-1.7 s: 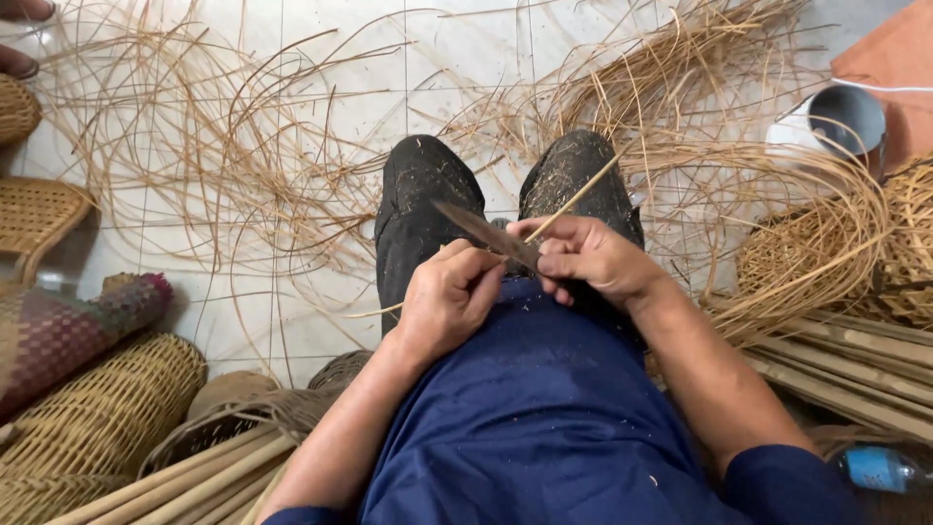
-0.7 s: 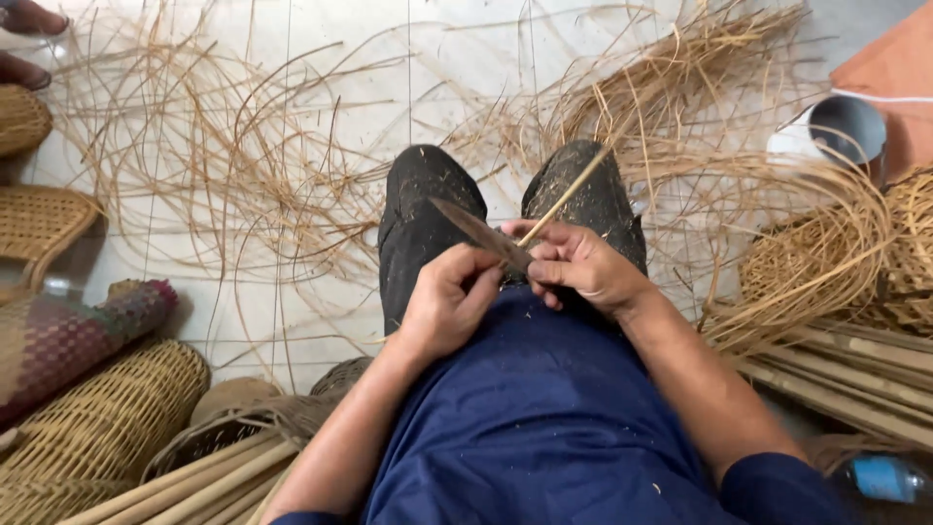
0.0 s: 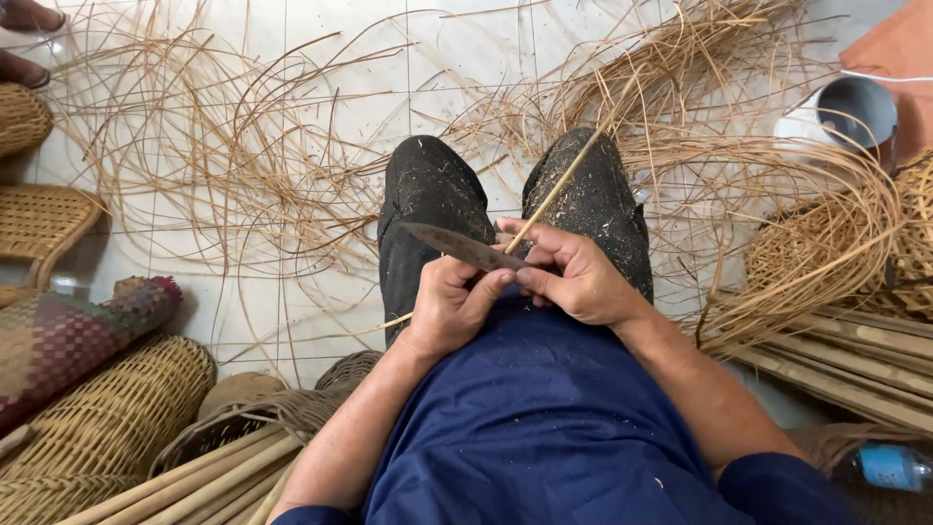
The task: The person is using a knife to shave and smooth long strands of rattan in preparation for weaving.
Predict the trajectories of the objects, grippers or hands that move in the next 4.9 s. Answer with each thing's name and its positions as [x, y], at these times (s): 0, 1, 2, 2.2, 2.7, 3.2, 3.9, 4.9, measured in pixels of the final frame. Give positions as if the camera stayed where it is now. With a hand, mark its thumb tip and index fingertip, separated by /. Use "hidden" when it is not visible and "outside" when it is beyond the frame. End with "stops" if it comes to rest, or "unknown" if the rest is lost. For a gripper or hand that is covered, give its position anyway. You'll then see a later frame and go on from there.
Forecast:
metal knife with dark handle: [493, 260] [492, 242] [494, 257] [491, 257] [493, 240] [489, 248] [616, 133] [503, 258]
long thin rattan strand: [518, 239] [514, 227] [505, 234] [507, 235] [507, 225] [500, 225] [501, 222] [517, 237]
left hand: [510, 274]/[509, 276] [493, 258]/[491, 261] [494, 278]/[507, 252] [491, 270]/[501, 248] [477, 249]/[478, 247] [477, 252]/[475, 262] [473, 254]/[475, 242] [489, 262]/[491, 258]
right hand: [521, 276]/[503, 226] [517, 261]/[503, 223] [520, 273]/[498, 219] [517, 274]/[497, 218] [519, 262]/[511, 232] [521, 265]/[508, 202] [616, 175]/[630, 122] [534, 273]/[506, 231]

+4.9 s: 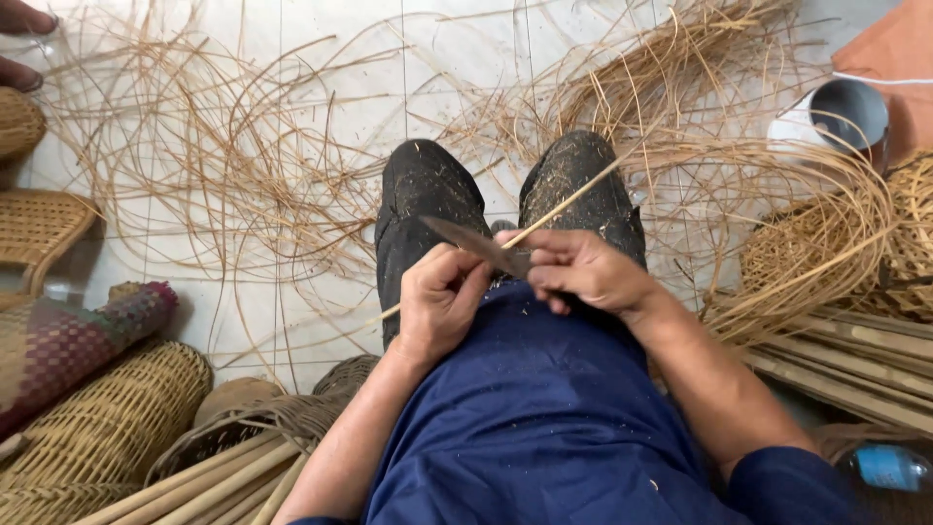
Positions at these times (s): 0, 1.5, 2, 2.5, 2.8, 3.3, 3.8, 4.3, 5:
metal knife with dark handle: [503, 260] [626, 182] [613, 174] [605, 187] [577, 201] [606, 180] [561, 214] [573, 198] [549, 237]
left hand: [490, 264]/[492, 260] [481, 256]/[485, 247] [487, 275]/[492, 268] [486, 272]/[484, 272] [490, 269]/[488, 272] [492, 275]/[492, 276] [481, 267]/[481, 268] [491, 270]/[489, 272] [480, 274]/[480, 276]
right hand: [534, 276]/[506, 233] [632, 208]/[601, 160] [622, 191]/[609, 146] [605, 202]/[588, 151] [591, 218]/[576, 171] [613, 194]/[605, 158] [580, 235]/[558, 202] [583, 213]/[571, 177] [571, 257]/[554, 217]

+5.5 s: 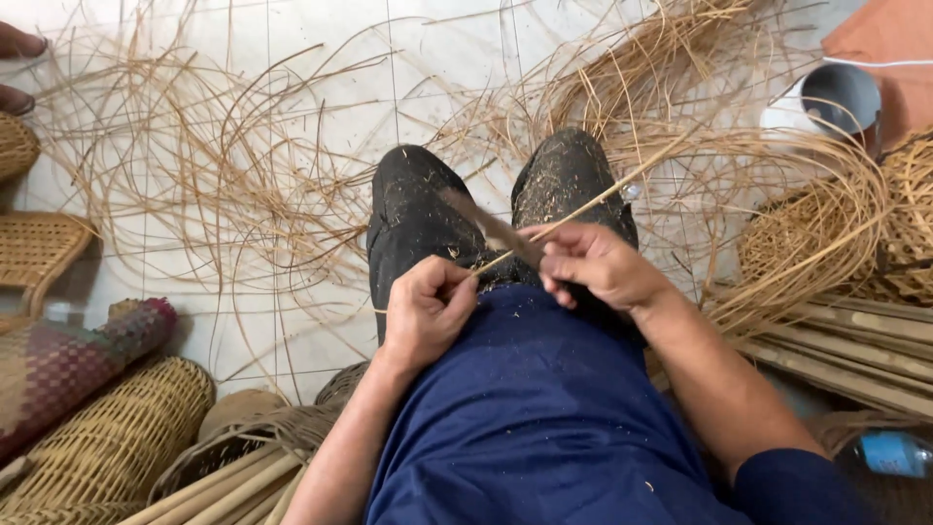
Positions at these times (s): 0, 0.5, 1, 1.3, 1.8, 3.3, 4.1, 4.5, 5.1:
metal knife with dark handle: [518, 245] [601, 200] [532, 234] [521, 240] [512, 240] [504, 248] [524, 222] [635, 182] [632, 172]
long thin rattan strand: [499, 260] [503, 250] [550, 231] [547, 232] [542, 232] [532, 236] [547, 231] [518, 238] [528, 241]
left hand: [472, 283]/[470, 280] [466, 284]/[466, 283] [520, 294]/[514, 245] [540, 267]/[541, 261] [535, 268]/[546, 255] [529, 275]/[534, 264] [517, 264]/[524, 246] [488, 265]/[495, 254] [489, 260]/[496, 250]
right hand: [546, 263]/[526, 234] [604, 217]/[585, 194] [557, 261]/[536, 225] [548, 263]/[526, 224] [543, 267]/[520, 210] [531, 272]/[510, 220] [545, 250]/[534, 218] [600, 223]/[603, 163] [588, 208]/[593, 166]

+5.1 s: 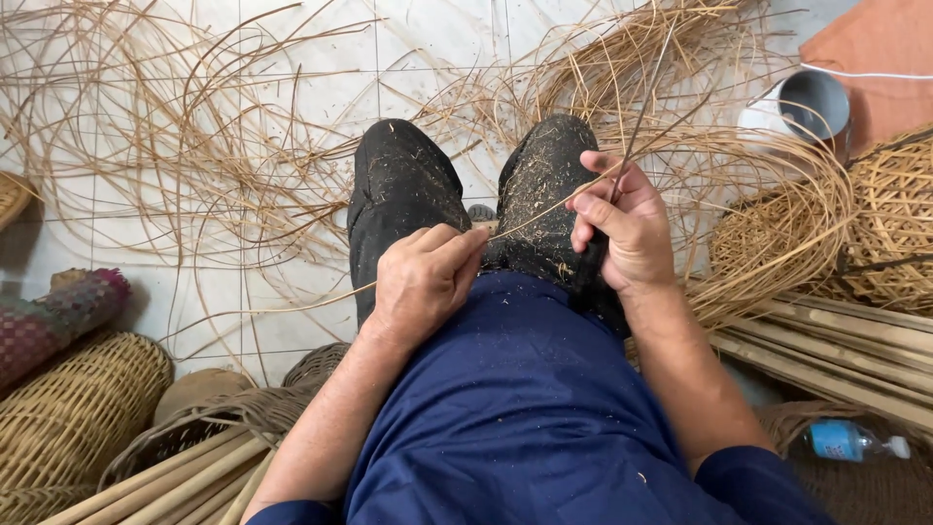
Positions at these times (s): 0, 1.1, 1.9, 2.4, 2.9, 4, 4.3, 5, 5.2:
metal knife with dark handle: [625, 163] [574, 194] [600, 158] [480, 232] [517, 207] [577, 181] [499, 209] [476, 230] [486, 220]
long thin rattan strand: [518, 227] [505, 220] [511, 204] [511, 210] [509, 218] [521, 216] [521, 210] [512, 211] [510, 201]
left hand: [477, 245]/[485, 234] [469, 255]/[471, 254] [468, 245]/[466, 247] [477, 245]/[483, 254] [481, 253]/[490, 252] [478, 261]/[493, 258] [481, 252]/[489, 239] [497, 242]/[511, 255] [494, 247]/[510, 247]
right hand: [580, 197]/[587, 155] [564, 202]/[550, 198] [598, 173]/[576, 124] [509, 256]/[486, 228] [534, 236]/[505, 192] [577, 172]/[557, 194] [520, 232]/[499, 195] [502, 254]/[484, 203] [507, 243]/[492, 192]

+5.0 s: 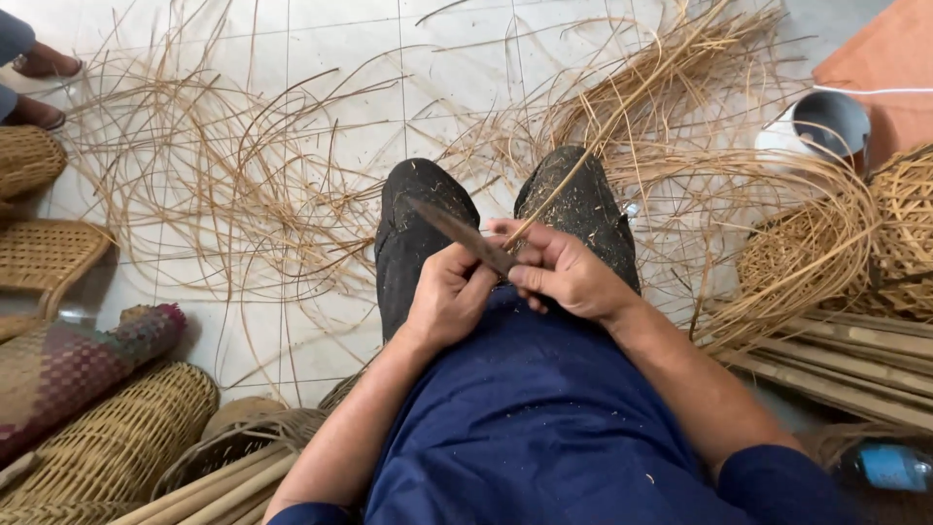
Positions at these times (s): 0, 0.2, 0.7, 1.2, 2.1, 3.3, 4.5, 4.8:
metal knife with dark handle: [487, 252] [496, 243] [479, 243] [479, 248] [482, 258] [516, 243] [482, 254] [563, 206]
long thin rattan strand: [519, 233] [517, 224] [504, 221] [504, 226] [510, 233] [503, 230] [511, 239] [514, 235]
left hand: [505, 262]/[519, 273] [502, 267]/[518, 266] [503, 258]/[507, 264] [503, 261]/[503, 267] [491, 259]/[499, 262] [477, 254]/[481, 248] [488, 264]/[490, 266] [489, 268]/[495, 268]
right hand: [512, 274]/[493, 227] [517, 263]/[501, 216] [505, 267]/[494, 207] [505, 273]/[490, 210] [505, 279]/[484, 236] [522, 267]/[499, 238] [516, 283]/[488, 240] [563, 216]/[534, 173]

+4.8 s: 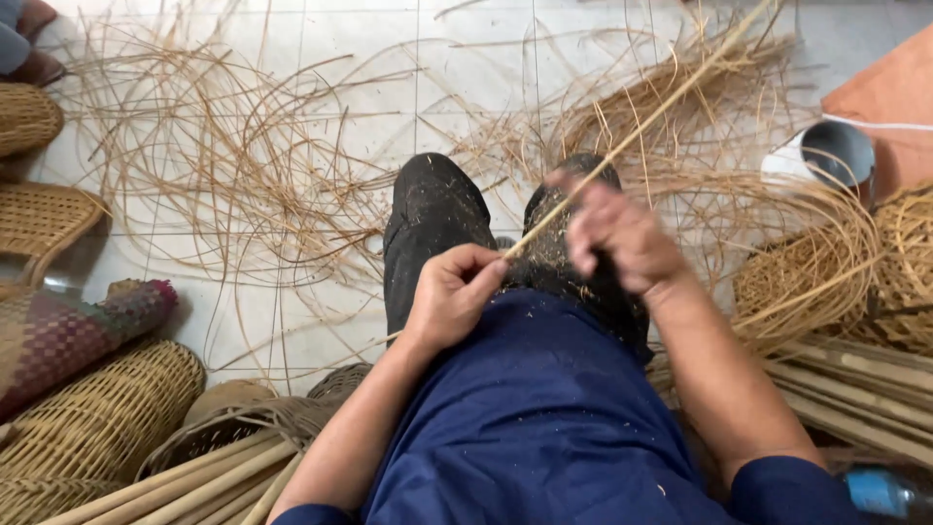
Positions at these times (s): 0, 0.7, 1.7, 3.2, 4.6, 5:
metal knife with dark handle: [580, 211] [612, 207] [603, 203] [532, 240] [568, 244] [568, 241]
left hand: [502, 267]/[507, 268] [493, 274]/[502, 272] [495, 280]/[496, 290] [506, 277]/[507, 276] [500, 276]/[504, 293] [487, 283]/[493, 296]
right hand: [580, 221]/[554, 176] [609, 214]/[584, 176] [595, 207]/[575, 160] [554, 258]/[528, 225] [559, 254]/[532, 208] [565, 248]/[544, 227]

